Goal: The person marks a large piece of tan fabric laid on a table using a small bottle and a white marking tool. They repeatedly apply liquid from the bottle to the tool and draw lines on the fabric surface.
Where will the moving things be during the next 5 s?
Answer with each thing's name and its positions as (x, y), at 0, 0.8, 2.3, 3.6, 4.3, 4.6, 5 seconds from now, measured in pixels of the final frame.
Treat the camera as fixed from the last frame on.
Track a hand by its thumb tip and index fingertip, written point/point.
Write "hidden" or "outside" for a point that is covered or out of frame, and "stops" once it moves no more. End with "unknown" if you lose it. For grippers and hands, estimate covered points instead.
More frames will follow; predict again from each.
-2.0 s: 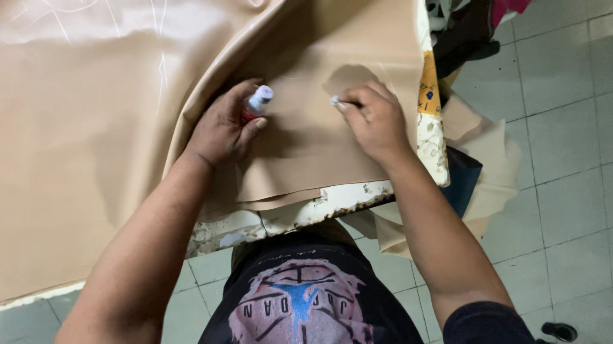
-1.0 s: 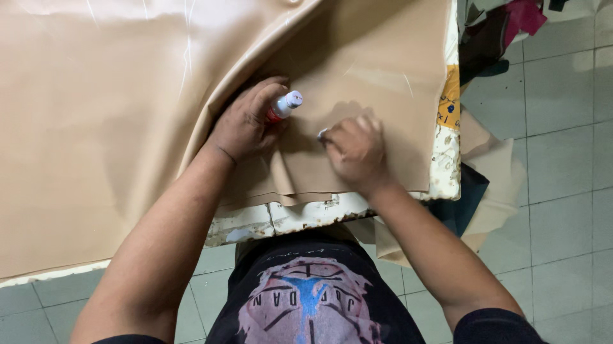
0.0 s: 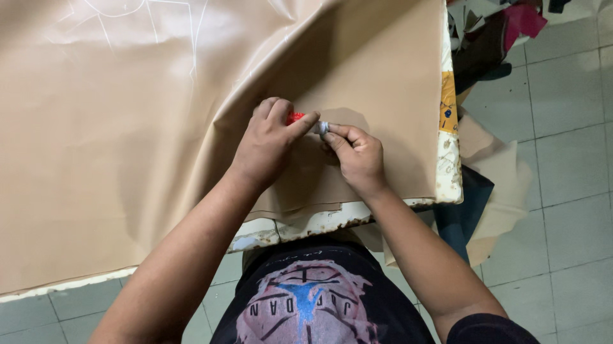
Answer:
small clear bottle with red label: (305, 122) (282, 103) (350, 87) (355, 62) stops
small white marking tool: (327, 127) (346, 100) (423, 114) (437, 200) (408, 201) (402, 202) (355, 173)
large tan fabric sheet: (206, 129) (206, 120) (237, 109) (275, 112) (271, 119) stops
left hand: (294, 135)/(313, 115) (282, 122)/(285, 86) (341, 99)/(349, 73) (365, 75)/(369, 48) (361, 74)/(364, 48) stops
right hand: (327, 131)/(321, 123) (347, 93)/(342, 90) (423, 103)/(428, 102) (437, 199)/(439, 197) (412, 198)/(409, 198) (406, 197)/(406, 197) (381, 164)/(376, 162)

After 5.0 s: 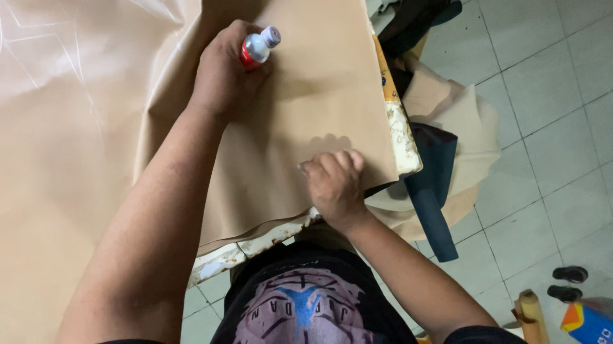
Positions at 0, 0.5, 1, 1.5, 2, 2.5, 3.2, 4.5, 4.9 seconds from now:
small clear bottle with red label: (258, 48) (255, 48) (248, 52) (250, 125) (236, 227) (240, 224) (268, 231) (206, 203) (192, 213)
small white marking tool: (302, 167) (314, 144) (297, 166) (339, 202) (368, 188) (418, 150) (331, 138) (248, 171) (313, 33)
large tan fabric sheet: (184, 139) (182, 142) (172, 148) (172, 152) (188, 143) (193, 144) (151, 142) (100, 151) (120, 139)
left hand: (274, 61)/(263, 29) (269, 61)/(261, 31) (268, 63)/(261, 26) (263, 127)/(252, 98) (249, 216)/(240, 209) (253, 214)/(243, 209) (271, 239)/(275, 212) (203, 214)/(201, 184) (200, 227)/(196, 196)
right hand: (325, 151)/(320, 150) (312, 148)/(309, 147) (300, 169)/(301, 166) (337, 207)/(336, 204) (377, 189)/(373, 187) (412, 150)/(412, 151) (339, 145)/(339, 139) (260, 166)/(256, 158) (322, 31)/(326, 28)

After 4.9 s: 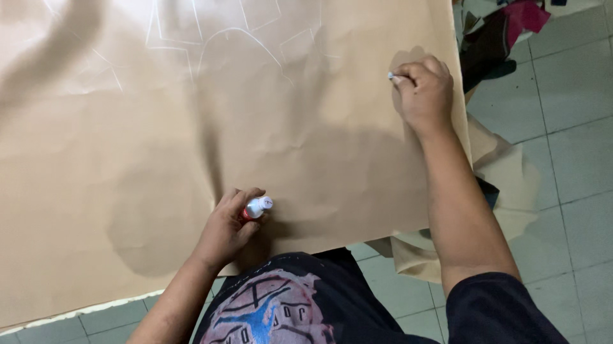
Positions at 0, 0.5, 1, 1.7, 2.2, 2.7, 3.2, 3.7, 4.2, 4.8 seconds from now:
small clear bottle with red label: (255, 208) (255, 210) (255, 209) (255, 208) (264, 221) (273, 220) (276, 219) (281, 222) (286, 226) (285, 227)
small white marking tool: (391, 76) (386, 106) (391, 10) (394, 1) (388, 105) (358, 130) (345, 143) (352, 146) (306, 54) (305, 19)
large tan fabric sheet: (220, 136) (223, 124) (218, 122) (215, 117) (216, 123) (217, 121) (211, 128) (206, 126) (210, 125) (205, 121)
left hand: (259, 222)/(262, 194) (257, 223)/(263, 194) (258, 223)/(262, 194) (259, 220)/(262, 193) (257, 234)/(270, 205) (277, 230)/(280, 204) (278, 231)/(284, 208) (281, 236)/(287, 211) (282, 238)/(290, 213) (279, 241)/(290, 215)
right hand: (399, 77)/(403, 74) (389, 112)/(392, 110) (390, 6)/(392, 3) (390, 1)/outside (387, 111)/(393, 108) (364, 136)/(368, 134) (354, 136)/(353, 132) (354, 141)/(352, 140) (317, 66)/(310, 65) (299, 22)/(305, 24)

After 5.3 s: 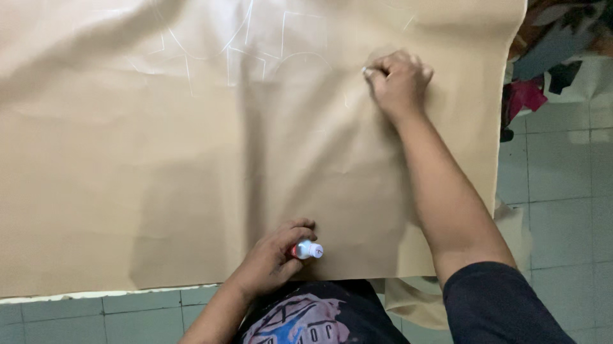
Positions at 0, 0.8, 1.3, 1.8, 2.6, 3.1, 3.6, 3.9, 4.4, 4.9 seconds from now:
small clear bottle with red label: (306, 249) (301, 250) (297, 250) (295, 251) (291, 247) (293, 225) (291, 212) (330, 211) (329, 190) (255, 188)
small white marking tool: (365, 71) (376, 89) (372, 113) (416, 103) (424, 123) (402, 150) (376, 182) (358, 204) (341, 191) (431, 88)
large tan fabric sheet: (251, 141) (251, 143) (251, 143) (251, 140) (247, 135) (237, 124) (241, 122) (239, 122) (239, 122) (251, 131)
left hand: (299, 261)/(311, 238) (295, 262)/(308, 238) (289, 263)/(304, 240) (290, 264)/(301, 241) (290, 263)/(301, 237) (292, 240)/(304, 214) (300, 230)/(301, 202) (334, 229)/(334, 197) (317, 198)/(338, 171) (270, 196)/(260, 172)
right hand: (367, 67)/(371, 67) (380, 89)/(381, 86) (388, 112)/(393, 112) (404, 113)/(409, 117) (426, 126)/(427, 124) unknown

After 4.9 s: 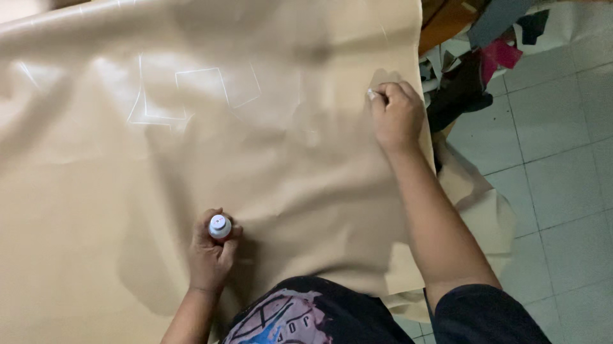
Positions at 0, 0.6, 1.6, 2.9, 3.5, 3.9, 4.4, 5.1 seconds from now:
small clear bottle with red label: (220, 228) (228, 238) (235, 238) (238, 243) stops
small white marking tool: (371, 93) (328, 104) (340, 102) (313, 116) (306, 75) (317, 52) (345, 7) (395, 34)
left hand: (237, 232)/(221, 212) (244, 233)/(224, 217) (252, 233)/(230, 216) (256, 239)/(233, 219) stops
right hand: (369, 95)/(373, 93) (341, 97)/(346, 98) (343, 109)/(346, 107) (318, 119)/(320, 115) (311, 72)/(313, 70) (322, 40)/(329, 40) (348, 12)/(351, 13) (400, 31)/(404, 32)

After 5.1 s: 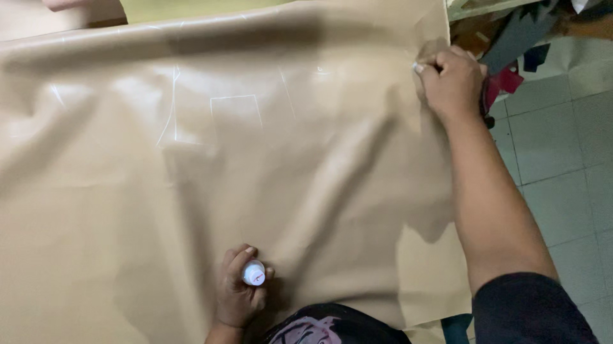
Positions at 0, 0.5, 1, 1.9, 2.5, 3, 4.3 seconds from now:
small clear bottle with red label: (253, 273) (249, 277) (248, 274) (242, 266) (242, 262) stops
small white marking tool: (417, 67) (391, 40) (408, 79) (421, 125) (437, 135) (404, 146) (393, 142)
large tan fabric sheet: (228, 183) (230, 182) (234, 180) (239, 178) (240, 178) (240, 178) (233, 182)
left hand: (270, 268)/(250, 248) (267, 271)/(247, 252) (265, 268)/(246, 250) (259, 260)/(240, 242) (260, 256)/(240, 238) stops
right hand: (422, 65)/(426, 66) (395, 40)/(393, 38) (413, 76)/(413, 76) (425, 125)/(429, 124) (429, 145)/(432, 145) (416, 144)/(417, 144) (394, 148)/(399, 147)

